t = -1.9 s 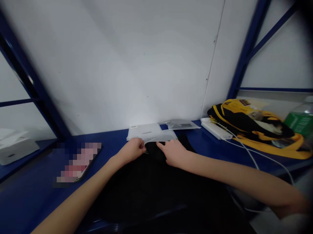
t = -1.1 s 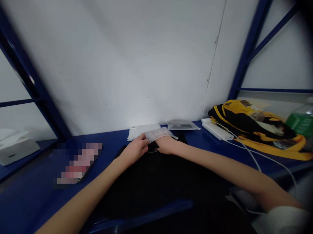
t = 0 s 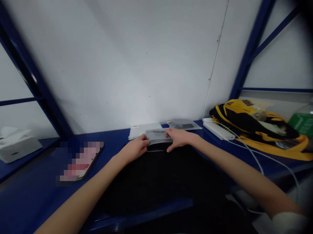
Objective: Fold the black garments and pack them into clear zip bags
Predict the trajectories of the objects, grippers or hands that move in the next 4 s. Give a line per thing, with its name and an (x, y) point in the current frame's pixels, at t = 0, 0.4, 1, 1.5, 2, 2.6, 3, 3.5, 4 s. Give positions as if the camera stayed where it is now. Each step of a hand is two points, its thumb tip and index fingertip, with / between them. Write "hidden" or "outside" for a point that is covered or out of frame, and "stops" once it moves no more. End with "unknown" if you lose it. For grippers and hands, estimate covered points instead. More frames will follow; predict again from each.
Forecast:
left hand: (146, 148)/(146, 150) (147, 148)/(147, 152) (149, 148)/(149, 152) (148, 148)/(148, 152) (149, 149)/(147, 150) (143, 145)/(145, 145) (147, 144)/(148, 144) (149, 143)/(148, 147) (148, 140)/(149, 139)
right hand: (169, 153)/(167, 138) (169, 144)/(168, 139) (172, 146)/(173, 141) (174, 140)/(174, 143) (171, 142)/(171, 143) (176, 140)/(177, 141) (160, 143)/(159, 137) (154, 144)/(155, 144) (158, 139)/(157, 138)

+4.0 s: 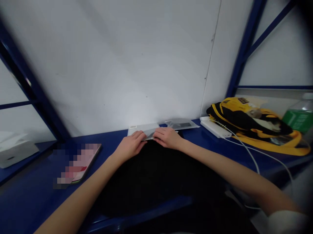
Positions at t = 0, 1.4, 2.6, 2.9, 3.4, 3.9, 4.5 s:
clear zip bag: (152, 133) (154, 133) (150, 132) (149, 130) (150, 134) (173, 114) (176, 119)
black garment: hidden (155, 136) (151, 134) (151, 132) (151, 135) (173, 116) hidden
left hand: (145, 141)/(146, 140) (142, 143)/(142, 146) (137, 134)/(134, 139) (133, 133)/(131, 138) (141, 138)/(140, 142) (145, 145)/(146, 138) (140, 143)/(140, 140)
right hand: (155, 139)/(154, 138) (169, 137)/(168, 139) (163, 131)/(164, 132) (168, 128)/(168, 129) (160, 140)/(152, 130) (183, 120)/(173, 112) (173, 136)/(171, 133)

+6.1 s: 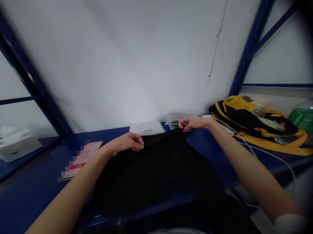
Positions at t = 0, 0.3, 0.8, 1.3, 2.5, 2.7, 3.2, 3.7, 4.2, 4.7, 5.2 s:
black garment: (159, 170) (158, 170) (159, 170) (159, 171) (158, 170) (156, 162) (156, 162) (155, 162) (154, 165) (154, 164) (163, 158)
left hand: (145, 148)/(144, 147) (145, 149)/(144, 150) (143, 152)/(145, 149) (145, 148)/(146, 145) (112, 188)/(115, 185) (116, 171)/(116, 175) (120, 155)/(118, 159) (109, 161)/(118, 148) (99, 184)/(119, 166) (110, 165)/(117, 155) (153, 174)/(169, 167)
right hand: (185, 132)/(183, 130) (187, 137)/(182, 137) (183, 143)/(182, 142) (185, 144)/(185, 139) (203, 165)/(198, 166) (191, 145)/(189, 146) (187, 141)/(187, 138) (163, 151)/(154, 138) (144, 170)/(137, 152) (158, 146)/(152, 141) (167, 138)/(164, 137)

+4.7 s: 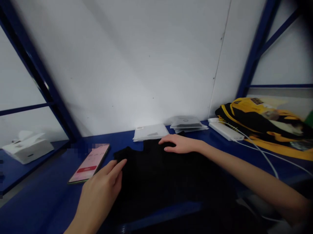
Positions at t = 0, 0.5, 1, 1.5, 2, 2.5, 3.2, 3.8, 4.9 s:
black garment: (162, 169) (170, 163) (172, 163) (168, 159) (190, 159) (178, 158) (171, 153) (170, 145) (161, 151)
clear zip bag: (151, 132) (151, 132) (151, 132) (151, 132) (151, 132) (151, 132) (151, 132) (151, 132) (145, 138)
left hand: (120, 169)/(126, 159) (162, 179)/(178, 172) (153, 159)/(155, 155) (140, 146)/(141, 138) (185, 156)/(184, 147) (168, 168)/(169, 158) (160, 158)/(163, 157) (152, 140)/(154, 142) (155, 156)/(156, 160)
right hand: (165, 150)/(159, 145) (174, 142)/(170, 141) (179, 140)/(176, 141) (183, 135)/(179, 137) (182, 138)/(180, 141) (185, 152)/(172, 149) (175, 161)/(164, 150) (175, 146)/(166, 145) (169, 149)/(163, 151)

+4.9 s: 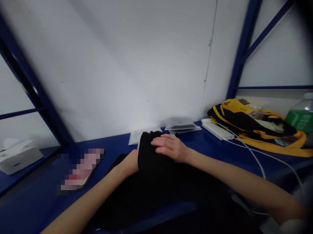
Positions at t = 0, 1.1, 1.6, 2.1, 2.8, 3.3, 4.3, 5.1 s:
black garment: (154, 154) (153, 153) hidden hidden (151, 144) (147, 143) (148, 141) hidden
clear zip bag: (138, 142) (153, 142) (153, 141) (152, 139) (146, 140) (146, 139) (146, 138) (166, 125)
left hand: (149, 159)/(150, 163) (144, 154)/(140, 159) (145, 152)/(143, 155) (147, 154)/(144, 154) (141, 149)/(141, 150) (139, 145)/(138, 149) (136, 141)/(134, 141) (142, 152)/(142, 145)
right hand: (162, 152)/(156, 153) (156, 158)/(155, 147) unknown

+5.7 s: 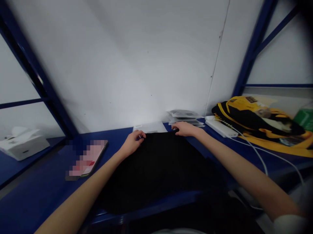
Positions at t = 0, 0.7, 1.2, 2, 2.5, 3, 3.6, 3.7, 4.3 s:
left hand: (142, 140)/(146, 138) (146, 147)/(146, 146) (148, 150)/(146, 152) (128, 209)/(135, 198) (125, 173)/(118, 181) (131, 156)/(124, 162) (131, 157)/(126, 162) (131, 156)/(126, 161) (121, 158)/(120, 152)
right hand: (177, 133)/(172, 130) (188, 138)/(183, 139) (188, 142)/(187, 143) (217, 181)/(207, 171) (211, 151)/(209, 152) (198, 145)/(199, 146) (165, 153)/(158, 146) (158, 155)/(150, 147) (150, 163)/(142, 153)

